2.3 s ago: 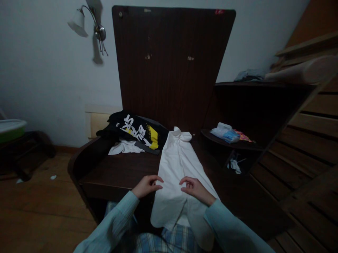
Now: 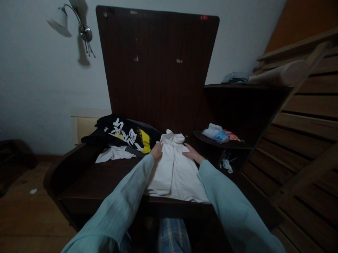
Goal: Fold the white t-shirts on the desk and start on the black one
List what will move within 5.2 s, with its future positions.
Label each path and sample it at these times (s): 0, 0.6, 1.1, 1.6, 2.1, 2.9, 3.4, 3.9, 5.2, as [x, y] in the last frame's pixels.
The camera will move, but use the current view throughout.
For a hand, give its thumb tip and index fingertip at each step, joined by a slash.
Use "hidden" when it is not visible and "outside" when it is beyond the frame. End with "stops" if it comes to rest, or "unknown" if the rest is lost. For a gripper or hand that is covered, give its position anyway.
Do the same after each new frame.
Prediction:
left hand: [163, 152]/[164, 141] [165, 202]/[168, 194] [169, 203]/[171, 190] [143, 193]/[148, 182] [146, 196]/[152, 193] [163, 203]/[173, 197] [180, 215]/[184, 202] [182, 203]/[185, 201] [179, 198]/[183, 198]
right hand: [183, 153]/[183, 145] [180, 189]/[183, 192] [168, 182]/[173, 180] [169, 177]/[171, 173] [176, 188]/[171, 182] [173, 159]/[171, 157] [177, 163]/[176, 162] [175, 163]/[175, 162] [177, 150]/[176, 149]

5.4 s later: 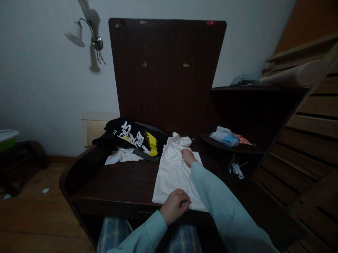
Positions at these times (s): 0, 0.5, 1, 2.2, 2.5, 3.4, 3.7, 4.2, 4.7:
left hand: [189, 203]/[193, 205] [188, 204]/[193, 205] [189, 203]/[193, 205] [191, 200]/[190, 204] [190, 200]/[189, 204] [167, 208]/[172, 197] [164, 202]/[167, 200] [162, 173]/[158, 176] [158, 166]/[158, 169]
right hand: [183, 154]/[182, 154] [182, 154]/[182, 153] [187, 151]/[185, 153] [221, 209]/[216, 200] [220, 209]/[212, 205] [195, 216]/[189, 201] [196, 209]/[186, 203] [208, 181]/[208, 184] [205, 174]/[207, 177]

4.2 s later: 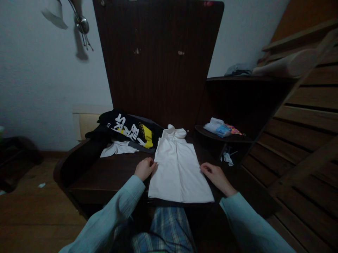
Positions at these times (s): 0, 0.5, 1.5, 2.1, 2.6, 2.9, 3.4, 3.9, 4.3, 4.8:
white collared shirt: [177, 165] [176, 165] [177, 164] [177, 164] [177, 164] [177, 164] [177, 164] [176, 163] [178, 176] [183, 193]
left hand: [157, 163]/[154, 166] [154, 157]/[153, 160] [153, 165]/[152, 167] [153, 167]/[152, 169] [153, 169]/[152, 173] [151, 169]/[151, 172] [154, 199]/[162, 189] [152, 195]/[163, 186] [155, 210]/[161, 208] [165, 227]/[166, 228]
right hand: [200, 168]/[199, 171] [198, 163]/[199, 165] [202, 173]/[203, 173] [202, 173]/[202, 175] [202, 173]/[201, 175] [202, 173]/[201, 175] [201, 188]/[199, 182] [202, 199]/[189, 188] [219, 211]/[206, 210] [240, 232]/[227, 228]

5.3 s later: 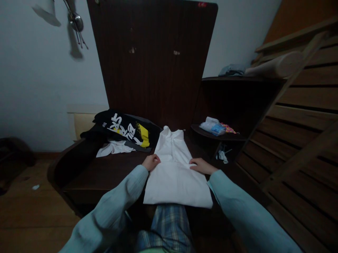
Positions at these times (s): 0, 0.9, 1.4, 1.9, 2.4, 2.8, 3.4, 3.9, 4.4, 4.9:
left hand: [160, 161]/[159, 162] [156, 162]/[157, 155] [157, 179]/[160, 170] [147, 193]/[146, 190] [149, 185]/[147, 188] [148, 186]/[145, 186] [154, 194]/[154, 179] [168, 200]/[176, 188] [170, 193]/[176, 188] [172, 198]/[178, 188]
right hand: [191, 167]/[189, 166] [194, 163]/[193, 157] [185, 181]/[184, 170] [207, 191]/[208, 190] [207, 194]/[211, 200] [207, 195]/[207, 191] [202, 198]/[200, 183] [186, 205]/[181, 191] [190, 196]/[178, 187] [181, 197]/[176, 188]

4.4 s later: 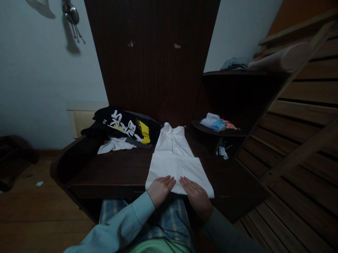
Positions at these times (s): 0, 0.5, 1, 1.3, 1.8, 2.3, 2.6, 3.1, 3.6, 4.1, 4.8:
white collared shirt: [176, 163] [176, 164] [176, 164] [177, 171] [180, 172] [175, 155] [175, 155] [175, 154] [175, 154] [176, 154] [174, 152]
left hand: [171, 188]/[176, 183] [173, 193]/[178, 183] [145, 190]/[159, 181] [153, 196]/[162, 188] [157, 181]/[161, 182] [160, 145]/[156, 143] [160, 151]/[159, 146] [153, 158]/[153, 151] [156, 160]/[158, 156] [159, 155]/[159, 147] [154, 161]/[153, 155]
right hand: [190, 191]/[178, 182] [182, 192]/[176, 184] [213, 195]/[197, 184] [216, 197]/[204, 189] [223, 184]/[219, 183] [192, 148]/[193, 147] [193, 153]/[191, 149] [199, 160]/[198, 159] [197, 163]/[199, 162] [191, 150]/[189, 145] [199, 164]/[201, 167]

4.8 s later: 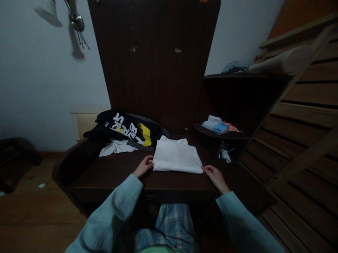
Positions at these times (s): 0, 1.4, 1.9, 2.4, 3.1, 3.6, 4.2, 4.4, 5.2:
white collared shirt: [176, 155] [176, 157] [177, 158] [178, 169] [177, 170] [176, 166] [173, 161] [175, 161] [165, 155]
left hand: [155, 164]/[154, 158] [159, 169]/[158, 171] [156, 170]/[152, 171] [155, 179]/[147, 185] [156, 150]/[154, 151] [155, 147]/[154, 147] [159, 186]/[164, 174] [156, 178]/[162, 172] [132, 151]/[130, 144]
right hand: [202, 167]/[203, 171] [201, 171]/[200, 173] [204, 174]/[207, 176] [205, 180]/[213, 187] [192, 153]/[195, 152] [189, 150]/[190, 148] [180, 175]/[177, 164] [169, 193]/[168, 171] [179, 137]/[175, 140]

